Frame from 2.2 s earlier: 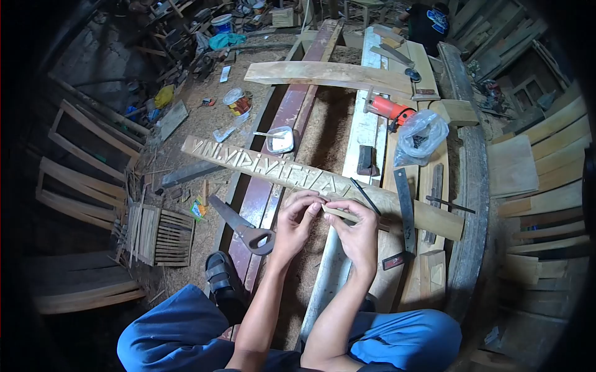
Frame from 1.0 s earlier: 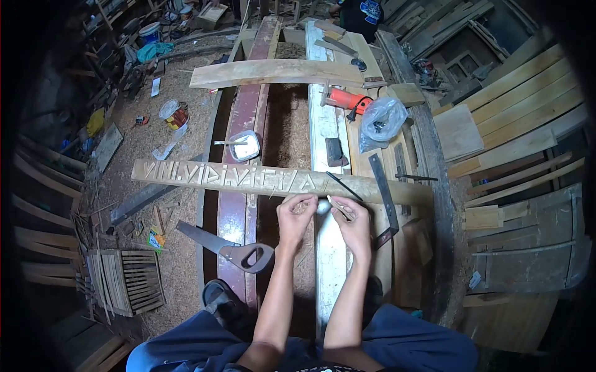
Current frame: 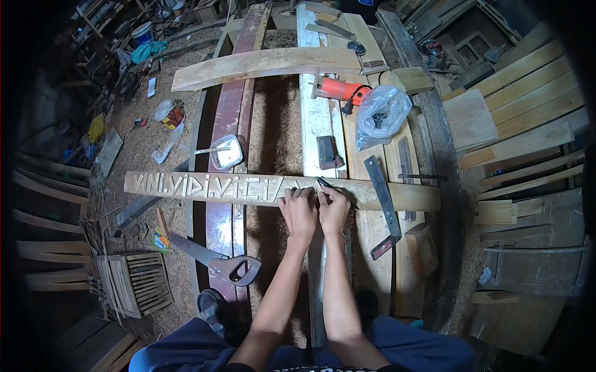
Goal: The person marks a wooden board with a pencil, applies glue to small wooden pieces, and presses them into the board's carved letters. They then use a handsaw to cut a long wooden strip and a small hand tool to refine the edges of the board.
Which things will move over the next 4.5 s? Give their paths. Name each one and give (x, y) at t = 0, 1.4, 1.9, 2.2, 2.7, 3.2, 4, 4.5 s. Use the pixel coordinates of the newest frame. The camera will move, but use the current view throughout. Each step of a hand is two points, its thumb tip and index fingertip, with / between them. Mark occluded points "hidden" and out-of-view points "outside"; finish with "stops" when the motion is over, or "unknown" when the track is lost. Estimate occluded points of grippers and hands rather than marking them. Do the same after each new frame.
thin wooden strip: (318, 193) (315, 197) (314, 197) (314, 199) (315, 201) (316, 198) (320, 195) (330, 227)
left hand: (312, 195)/(310, 188) (308, 199)/(308, 185) (308, 199)/(308, 185) (309, 198)/(308, 187) (308, 200)/(309, 189) (314, 195)/(309, 188) (309, 193)/(308, 185) (326, 189)/(326, 184)
right hand: (322, 191)/(324, 184) (314, 197)/(316, 185) (315, 198)/(317, 187) (315, 198)/(317, 187) (315, 199)/(316, 187) (316, 199)/(316, 186) (321, 195)/(324, 186) (330, 202)/(329, 192)

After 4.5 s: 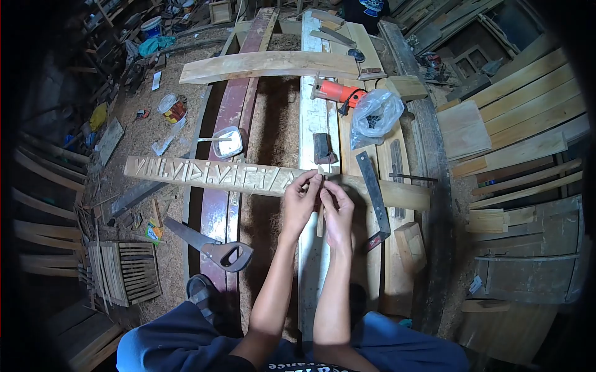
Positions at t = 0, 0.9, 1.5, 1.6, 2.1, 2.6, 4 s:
thin wooden strip: (321, 212) (194, 251) (193, 291) (194, 288) (190, 270) (205, 244) (206, 248)
handsaw with wooden handle: (207, 245) (194, 238) (210, 236) (208, 236) (217, 241) (220, 242) (219, 246)
left hand: (319, 176)/(320, 172) (195, 243)/(193, 244) (199, 255)/(194, 250) (202, 252)/(197, 247) (205, 245)/(202, 243) stops
right hand: (322, 188)/(322, 179) (209, 257)/(211, 242) (217, 260)/(216, 243) (215, 262)/(214, 247) (228, 268)/(227, 251) (231, 269)/(229, 252) (231, 276)/(230, 256)

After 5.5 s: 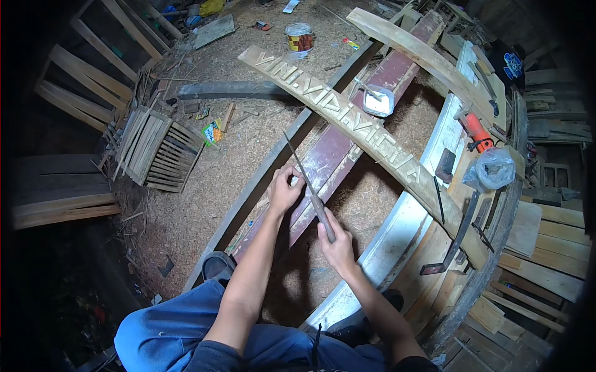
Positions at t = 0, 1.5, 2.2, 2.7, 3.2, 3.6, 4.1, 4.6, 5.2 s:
left hand: (303, 176)/(297, 174) (302, 176)/(297, 175) (301, 178)/(298, 176) (304, 176)/(300, 176) (303, 177)/(294, 171) (306, 176)/(283, 161) (305, 175)/(281, 162) stops

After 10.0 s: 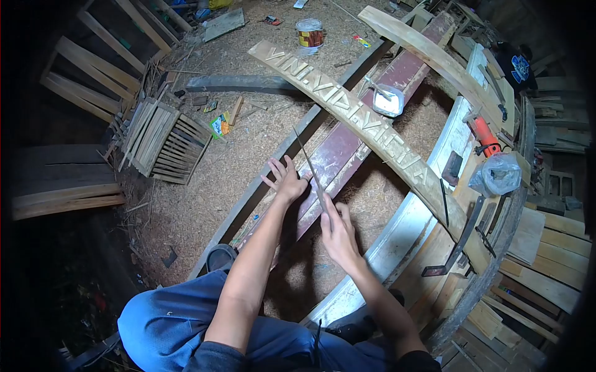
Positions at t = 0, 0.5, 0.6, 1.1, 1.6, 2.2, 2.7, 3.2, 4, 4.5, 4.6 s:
handsaw with wooden handle: (316, 181) (324, 196) (321, 188) (314, 174) (322, 187) (319, 180) (317, 176) (328, 199) stops
right hand: (326, 215)/(329, 192) (335, 234)/(336, 213) (331, 223)/(331, 202) (323, 208)/(326, 186) (332, 222)/(334, 200) (329, 212)/(330, 191) (328, 208)/(328, 187) (340, 231)/(338, 211) (347, 227)/(345, 205) (345, 234)/(346, 214) (347, 234)/(347, 214)

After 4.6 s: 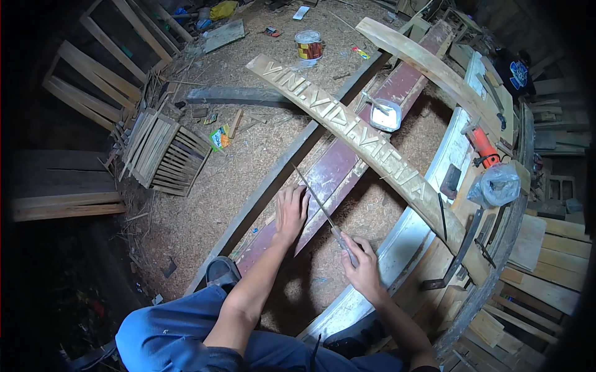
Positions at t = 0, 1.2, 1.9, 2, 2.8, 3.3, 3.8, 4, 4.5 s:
handsaw with wooden handle: (327, 215) (314, 187) (323, 201) (316, 192) (323, 195) (316, 193) (315, 196) (319, 198) (321, 201)
left hand: (306, 192)/(303, 185) (310, 192)/(306, 191) (307, 189)/(302, 188) (307, 188)/(301, 187) (311, 192)/(305, 191) (310, 194)/(304, 193) (288, 171)/(276, 164) stops
right hand: (343, 251)/(343, 232) (325, 215)/(326, 197) (336, 227)/(336, 210) (330, 222)/(331, 204) (337, 225)/(337, 207) (329, 224)/(329, 206) (330, 229)/(331, 211) (334, 232)/(335, 213) (337, 235)/(337, 215)

